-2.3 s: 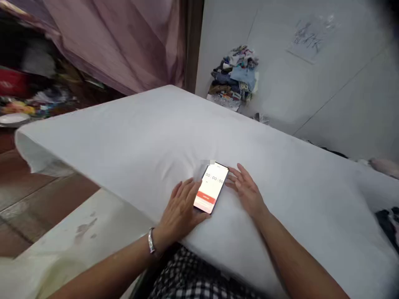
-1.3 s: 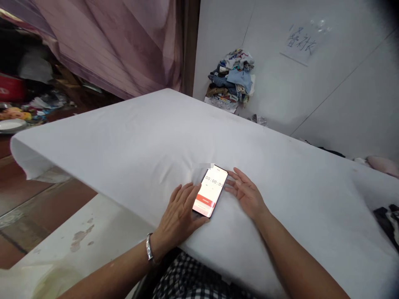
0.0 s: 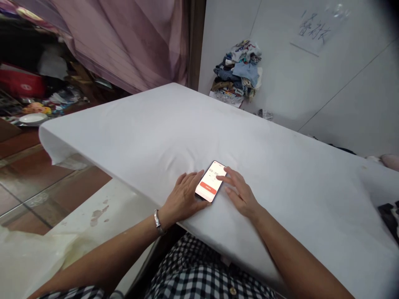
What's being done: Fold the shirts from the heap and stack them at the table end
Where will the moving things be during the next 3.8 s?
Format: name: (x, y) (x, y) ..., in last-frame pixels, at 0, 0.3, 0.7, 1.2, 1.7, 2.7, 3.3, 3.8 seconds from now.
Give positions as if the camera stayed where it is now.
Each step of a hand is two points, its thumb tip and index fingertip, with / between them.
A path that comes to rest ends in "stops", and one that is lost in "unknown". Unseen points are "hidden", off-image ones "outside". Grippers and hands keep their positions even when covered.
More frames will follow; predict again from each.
right hand: (227, 189)/(227, 166) (222, 195)/(220, 173) (220, 195)/(210, 182) (218, 197)/(210, 179) (227, 179)/(228, 162) (237, 176)/(240, 157) (230, 174)/(235, 156) (222, 175)/(223, 156)

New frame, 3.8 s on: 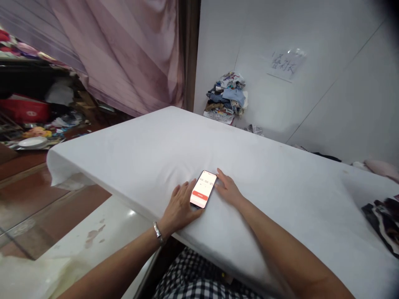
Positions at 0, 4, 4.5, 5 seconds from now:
smartphone with timer screen: (203, 189) (221, 201) stops
pink dotted shirt: hidden (248, 139) (220, 153) (229, 153)
white shirt with red stripes: hidden (261, 110) (247, 122) (258, 153)
red plaid shirt: hidden (266, 140) (251, 153) (250, 152)
right hand: (216, 185)/(216, 169) (261, 105)/(274, 107) (259, 105)/(257, 111) (257, 179)/(257, 174)

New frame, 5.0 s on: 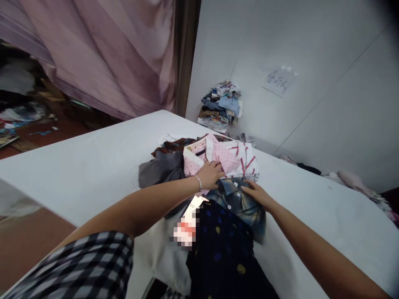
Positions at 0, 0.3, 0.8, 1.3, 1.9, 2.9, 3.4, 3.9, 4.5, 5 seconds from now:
navy polka-dot shirt: (226, 253) (226, 253) (226, 253) (226, 253) (222, 279) hidden hidden (209, 160) (221, 157) outside
gray shirt: (161, 172) (161, 172) (161, 172) (161, 172) (162, 188) (149, 178) (152, 177) (155, 178) (148, 186) (148, 186)
pink dotted shirt: (209, 155) (197, 150) (167, 151) (129, 151) stops
blue and yellow plaid shirt: (240, 202) (239, 178) (212, 158) (193, 145) (173, 141) stops
white shirt with red stripes: (243, 158) (243, 158) (195, 117) hidden hidden hidden hidden hidden hidden hidden
red plaid shirt: (232, 153) (232, 153) (231, 152) (222, 135) (227, 153) stops
left hand: (220, 189)/(226, 178) (217, 161)/(221, 157) unknown
right hand: (242, 190)/(242, 184) (239, 159)/(241, 156) (236, 152)/(240, 148) (219, 134)/(221, 128) (230, 217)/(228, 211) unknown

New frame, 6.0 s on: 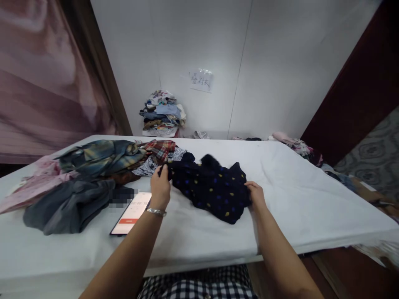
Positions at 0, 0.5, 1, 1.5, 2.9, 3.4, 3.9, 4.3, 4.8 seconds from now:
navy polka-dot shirt: (211, 188) (207, 191) (207, 196) (199, 198) (224, 187) (207, 197) (213, 189) (206, 166) (184, 193)
left hand: (166, 164)/(171, 166) (185, 196)/(189, 191) (196, 217)/(199, 221) (196, 201)/(189, 175) (193, 198)/(200, 187) (180, 209)/(185, 202) (191, 212)/(197, 205) (189, 215)/(189, 216) (182, 199)/(182, 186)
right hand: (247, 185)/(245, 184) (211, 180)/(211, 169) (217, 168)/(215, 165) (207, 175)/(203, 172) unknown

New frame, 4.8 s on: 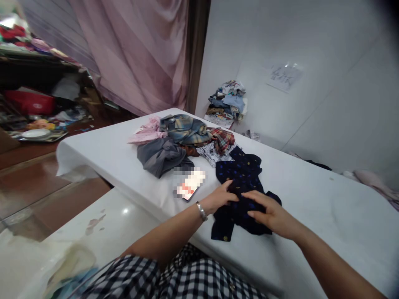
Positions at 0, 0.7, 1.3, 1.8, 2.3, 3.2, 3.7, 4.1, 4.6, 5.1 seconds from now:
navy polka-dot shirt: (243, 191) (253, 204) (256, 206) (274, 168) (270, 201) (266, 200) (260, 192) (249, 203) (248, 201) (259, 198)
left hand: (239, 196)/(239, 182) (246, 222)/(264, 216) (242, 210)/(252, 198) (244, 123)/(248, 120) (264, 189)/(262, 175) (256, 173)/(252, 173) (256, 140)/(247, 147) (241, 162)/(233, 167) (239, 159)/(239, 159) (245, 150)/(245, 148)
right hand: (249, 213)/(239, 196) (257, 174)/(252, 166) (274, 161)/(268, 158) outside (332, 181)/(332, 178) (364, 200)/(359, 195) (330, 210)/(318, 204) (309, 226)/(300, 214) (283, 196)/(281, 196) (297, 195)/(294, 191)

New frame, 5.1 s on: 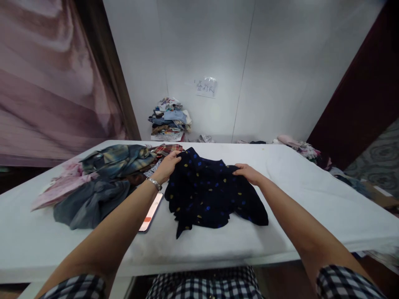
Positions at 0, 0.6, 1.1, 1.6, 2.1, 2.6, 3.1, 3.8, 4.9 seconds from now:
navy polka-dot shirt: (209, 191) (216, 187) (216, 82) (253, 108) (239, 177) (240, 177) (236, 178) (232, 169) (237, 168)
left hand: (183, 158)/(183, 156) (220, 147)/(223, 136) (214, 163)/(204, 157) (184, 95)/(196, 107) (217, 174)/(214, 179) (221, 216)/(214, 220) (204, 166)/(205, 161) (205, 145)/(202, 142) (203, 164)/(202, 168)
right hand: (233, 175)/(231, 172) (230, 141)/(231, 140) unknown

